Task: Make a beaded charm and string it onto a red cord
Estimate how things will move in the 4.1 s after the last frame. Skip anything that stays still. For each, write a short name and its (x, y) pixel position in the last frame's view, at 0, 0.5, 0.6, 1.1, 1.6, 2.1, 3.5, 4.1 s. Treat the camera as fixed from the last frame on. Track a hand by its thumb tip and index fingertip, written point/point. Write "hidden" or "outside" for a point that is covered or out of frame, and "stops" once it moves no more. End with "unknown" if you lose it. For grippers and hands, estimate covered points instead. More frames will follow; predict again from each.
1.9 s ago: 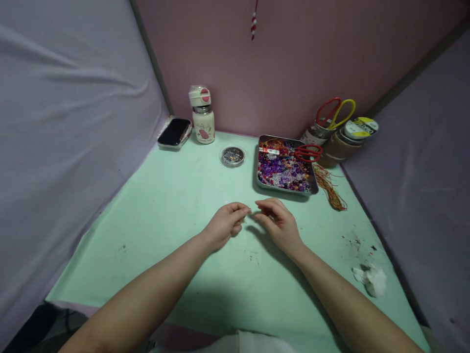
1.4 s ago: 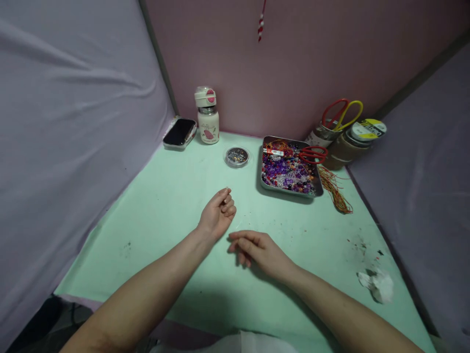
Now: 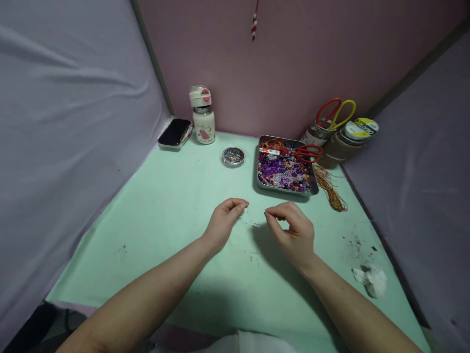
small beaded charm on clear thread: (254, 225) (249, 224) (249, 224) (248, 224) (249, 223) (249, 224) (247, 232) (254, 217)
left hand: (245, 204)/(247, 205) (245, 205)/(246, 205) (245, 205)/(246, 205) (246, 205)/(247, 206) (248, 208)/(249, 209) (250, 212)/(252, 213) (254, 215)/(257, 216) (241, 200)/(247, 203)
right hand: (270, 214)/(266, 216) (268, 216)/(264, 219) (268, 215)/(264, 219) (267, 214)/(264, 219) (267, 215)/(264, 219) (266, 216)/(263, 220) (261, 214)/(256, 214) (273, 208)/(271, 212)

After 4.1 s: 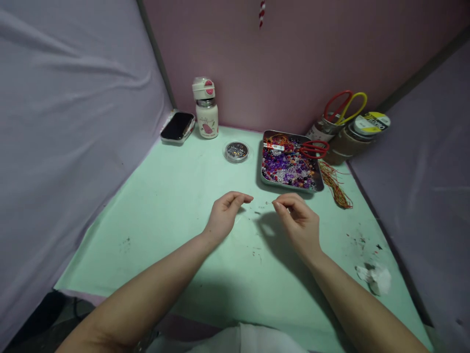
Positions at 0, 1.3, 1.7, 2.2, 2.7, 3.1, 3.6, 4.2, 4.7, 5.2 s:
small beaded charm on clear thread: (258, 213) (254, 217) (255, 217) (256, 217) (256, 221) (251, 223) stops
left hand: (245, 195)/(251, 199) (255, 206)/(254, 199) (256, 209)/(254, 203) (255, 209)/(253, 205) (259, 213)/(261, 216) stops
right hand: (278, 204)/(275, 208) (264, 208)/(263, 212) (266, 206)/(264, 210) (266, 206)/(264, 210) (264, 210)/(263, 216) (268, 203)/(259, 205) (265, 207)/(259, 201) (266, 208)/(259, 203) (266, 207)/(261, 209) (268, 206)/(261, 203)

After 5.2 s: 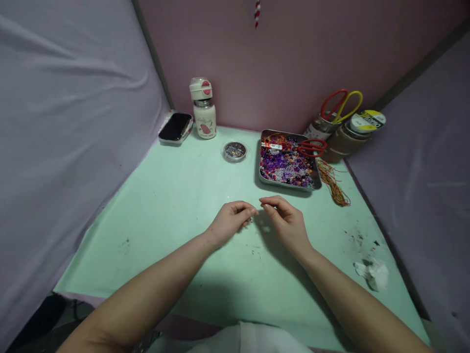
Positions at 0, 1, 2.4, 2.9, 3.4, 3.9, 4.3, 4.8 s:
small beaded charm on clear thread: (250, 222) (250, 223) (243, 227) (240, 229) (244, 214) (259, 218) (261, 221) (248, 232)
left hand: (257, 208)/(258, 214) (257, 210)/(258, 215) (230, 185)/(228, 189) (223, 182)/(222, 182) (235, 187)/(236, 191) (262, 214)/(261, 221) stops
right hand: (266, 205)/(260, 201) (264, 206)/(261, 210) (245, 223)/(246, 226) (244, 220)/(243, 218) (247, 216)/(242, 211) (261, 214)/(259, 215) (265, 209)/(263, 211) (261, 211)/(262, 216)

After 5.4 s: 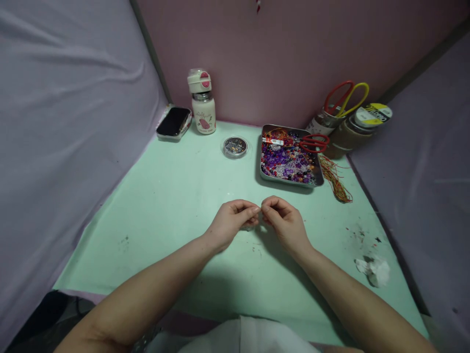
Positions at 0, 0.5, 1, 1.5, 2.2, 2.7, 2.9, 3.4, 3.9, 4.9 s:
small beaded charm on clear thread: (257, 218) (255, 220) (249, 225) (249, 222) (245, 221) (239, 221) (238, 221) (238, 220) (238, 220) (236, 217)
tiny bead: hidden hidden hidden hidden hidden (247, 178) (244, 179) (242, 182) (242, 182) (240, 189)
left hand: (262, 208)/(259, 212) (260, 207)/(259, 211) (260, 206)/(257, 210) (258, 205)/(256, 209) (256, 200)/(254, 205) (247, 192)/(245, 198) stops
right hand: (263, 206)/(263, 211) (276, 198)/(274, 204) (300, 150)/(300, 151) (290, 170)/(285, 173) (290, 166)/(286, 166) (249, 177)/(248, 174) (248, 177)/(246, 174) (246, 180)/(246, 177) (245, 181)/(246, 178) (243, 187)/(243, 182)

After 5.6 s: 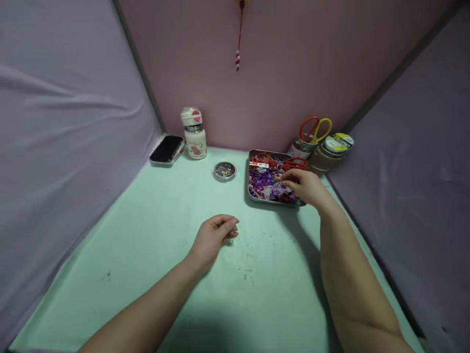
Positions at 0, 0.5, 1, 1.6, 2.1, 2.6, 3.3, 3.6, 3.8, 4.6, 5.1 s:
small beaded charm on clear thread: (230, 240) (233, 241) (233, 241) (233, 241) (232, 240) (233, 240) (233, 239) (228, 238) (221, 232) (216, 232) (216, 233)
tiny bead: hidden hidden hidden hidden hidden hidden hidden hidden (250, 184) (231, 199) (231, 200)
left hand: (238, 219)/(237, 222) (240, 220)/(238, 224) (240, 220)/(238, 224) (239, 219)/(238, 224) (240, 219)/(237, 223) (239, 219)/(237, 224) (238, 217)/(235, 221) (234, 214)/(232, 219) (224, 209)/(224, 212) (219, 207)/(220, 210) (219, 208)/(220, 210)
right hand: (283, 181)/(281, 180) (278, 191)/(273, 190) (273, 189)/(271, 191) (281, 173)/(283, 176) (301, 171)/(300, 170) (270, 186)/(267, 187) (269, 188)/(268, 188) (268, 182)/(266, 181) (252, 185)/(249, 183) (234, 198)/(234, 195) (232, 201)/(232, 197)

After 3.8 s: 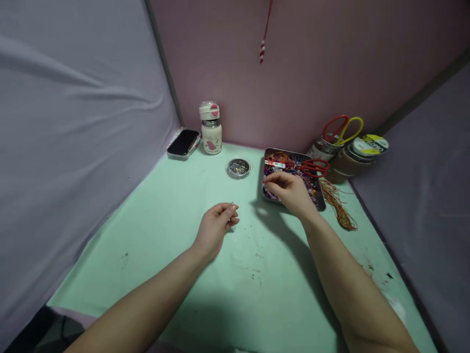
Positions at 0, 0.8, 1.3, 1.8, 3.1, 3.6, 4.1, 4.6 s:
tiny bead: (264, 182) (244, 197) stops
right hand: (267, 184)/(264, 182) (248, 196)/(247, 192) (245, 198)/(245, 194) stops

